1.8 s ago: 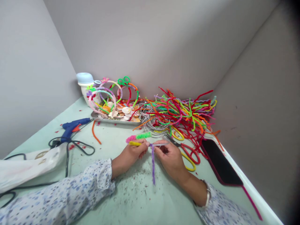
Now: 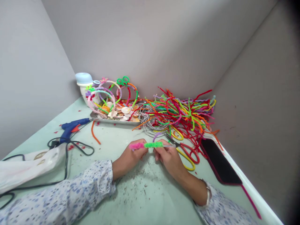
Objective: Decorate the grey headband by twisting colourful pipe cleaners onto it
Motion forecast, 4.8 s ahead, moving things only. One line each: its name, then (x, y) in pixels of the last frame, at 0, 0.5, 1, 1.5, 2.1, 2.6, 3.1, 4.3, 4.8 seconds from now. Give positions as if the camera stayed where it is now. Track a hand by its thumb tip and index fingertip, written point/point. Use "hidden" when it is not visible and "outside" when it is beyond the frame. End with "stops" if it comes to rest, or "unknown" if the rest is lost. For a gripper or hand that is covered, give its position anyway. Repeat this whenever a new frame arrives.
grey headband with green, pink and yellow wrapping: (150, 146) (152, 148) (153, 147) (149, 138) (147, 144) (146, 149) (146, 145) (148, 153) (149, 153)
purple pipe cleaner: (157, 136) (158, 133) (160, 132) (152, 140) (155, 134) (154, 138) (158, 133) (150, 147) (151, 146)
right hand: (156, 144)/(156, 152) (156, 147)/(157, 155) (156, 147)/(158, 157) (155, 146)/(156, 152) (156, 146)/(155, 152) (155, 149)/(154, 146) (154, 148)/(150, 144) (155, 146)/(153, 147) (156, 145)/(153, 147)

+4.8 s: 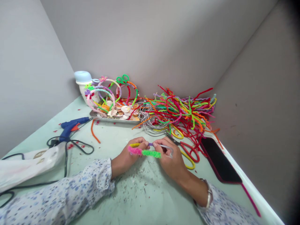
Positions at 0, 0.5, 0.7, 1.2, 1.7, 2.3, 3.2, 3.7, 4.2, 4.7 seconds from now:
grey headband with green, pink and yellow wrapping: (149, 151) (149, 149) (150, 149) (150, 148) (151, 147) (150, 146) (142, 136) (143, 138) (143, 140) (146, 145)
purple pipe cleaner: (150, 144) (151, 145) (151, 145) (151, 144) (157, 153) (158, 156) (159, 157) (159, 159) (159, 157) (160, 141)
right hand: (156, 143)/(153, 146) (156, 143)/(154, 147) (157, 143)/(155, 148) (157, 143)/(154, 149) (157, 143)/(157, 152) (157, 143)/(160, 153) (154, 147)/(151, 143) (154, 147)/(152, 145) (155, 147)/(152, 147) (154, 147)/(154, 148)

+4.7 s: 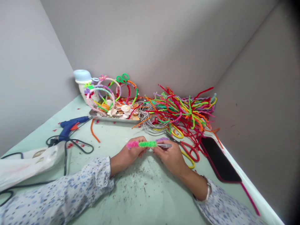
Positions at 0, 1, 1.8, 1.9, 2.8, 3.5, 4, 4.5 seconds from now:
grey headband with green, pink and yellow wrapping: (146, 144) (151, 148) (152, 150) (151, 150) (143, 131) (146, 137) (147, 141) (148, 146)
purple pipe cleaner: (160, 140) (161, 135) (160, 136) (160, 135) (157, 131) (158, 134) (152, 144) (151, 143)
right hand: (154, 146)/(154, 147) (154, 144)/(156, 149) (154, 143)/(156, 150) (155, 142)/(156, 149) (154, 144)/(156, 140) (153, 145)/(152, 142) stops

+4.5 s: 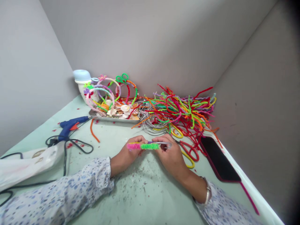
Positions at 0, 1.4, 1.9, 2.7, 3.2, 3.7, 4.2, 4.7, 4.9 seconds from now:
grey headband with green, pink and yellow wrapping: (148, 146) (149, 147) (151, 147) (151, 147) (147, 140) (143, 132) (143, 133) (142, 135) (143, 136)
purple pipe cleaner: (150, 142) (159, 158) (158, 159) (157, 158) (157, 155) (157, 153) (154, 154) (154, 155) (151, 152)
right hand: (155, 144)/(152, 141) (155, 142)/(154, 145) (156, 141)/(155, 146) (156, 142)/(156, 148) (158, 141)/(159, 150) (156, 144)/(151, 142) (155, 146)/(151, 144) stops

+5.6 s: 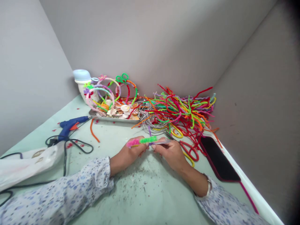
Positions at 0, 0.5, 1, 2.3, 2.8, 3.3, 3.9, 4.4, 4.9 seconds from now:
grey headband with green, pink and yellow wrapping: (146, 141) (148, 143) (150, 149) (153, 151) (153, 149) (143, 133) (145, 136) (144, 139) (146, 140)
purple pipe cleaner: (150, 133) (151, 134) (152, 134) (154, 134) (154, 136) (152, 137) (153, 138) (151, 143) (151, 143)
right hand: (154, 146)/(154, 150) (153, 145)/(155, 149) (153, 145)/(153, 146) (154, 142)/(156, 149) (155, 142)/(157, 150) (155, 145)/(154, 137) (155, 144)/(153, 142) stops

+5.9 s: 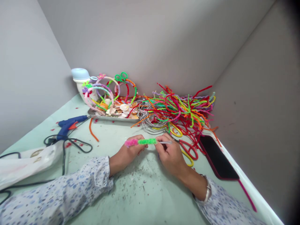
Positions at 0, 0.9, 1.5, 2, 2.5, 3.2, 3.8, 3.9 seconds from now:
grey headband with green, pink and yellow wrapping: (146, 142) (147, 141) (149, 140) (149, 141) (150, 141) (150, 140) (142, 132) (142, 132)
purple pipe cleaner: (154, 146) (156, 153) (156, 154) (156, 154) (155, 153) (155, 153) (154, 149) (154, 149)
right hand: (158, 142)/(155, 145) (157, 140)/(157, 147) (157, 141)/(160, 149) (157, 141)/(160, 150) (157, 141)/(158, 149) (157, 141)/(159, 150) (156, 143)/(151, 139) (156, 143)/(151, 140)

